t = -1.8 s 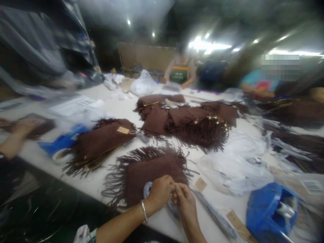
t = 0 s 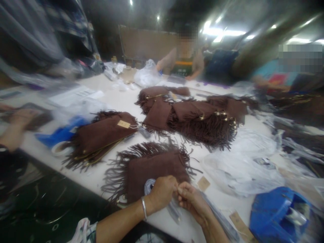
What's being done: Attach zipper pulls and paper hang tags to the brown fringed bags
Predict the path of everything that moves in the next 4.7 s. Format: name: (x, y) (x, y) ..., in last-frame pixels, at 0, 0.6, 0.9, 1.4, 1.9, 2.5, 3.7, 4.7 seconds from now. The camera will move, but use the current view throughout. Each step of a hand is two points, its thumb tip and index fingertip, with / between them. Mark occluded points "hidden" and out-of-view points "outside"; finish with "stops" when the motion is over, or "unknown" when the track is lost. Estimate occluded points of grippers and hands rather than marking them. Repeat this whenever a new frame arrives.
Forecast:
coiled strap in clear plastic wrap: (150, 188) (150, 188) (158, 194) (171, 216) (215, 212) (175, 197) (181, 199) (171, 192)
brown fringed bag: (154, 172) (154, 172) (154, 172) (154, 172) (158, 179) (158, 175) (157, 177) (155, 174)
left hand: (175, 188)/(176, 190) (172, 187)/(175, 189) (155, 193)/(161, 185) (171, 217)/(165, 221) (178, 201)/(174, 191) (172, 188)/(174, 187) (173, 198)/(178, 188) (168, 187)/(171, 183)
right hand: (180, 189)/(181, 192) (178, 189)/(179, 189) (190, 196)/(188, 191) outside/(178, 226) (224, 232)/(215, 221) (199, 223)/(186, 208) (201, 226)/(189, 214) (183, 210)/(179, 195)

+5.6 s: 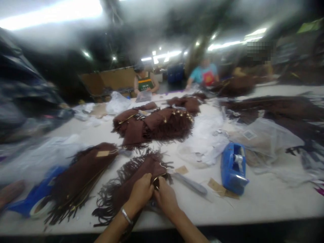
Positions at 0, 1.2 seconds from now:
right hand: (159, 188)/(156, 179) (146, 207)/(146, 203)

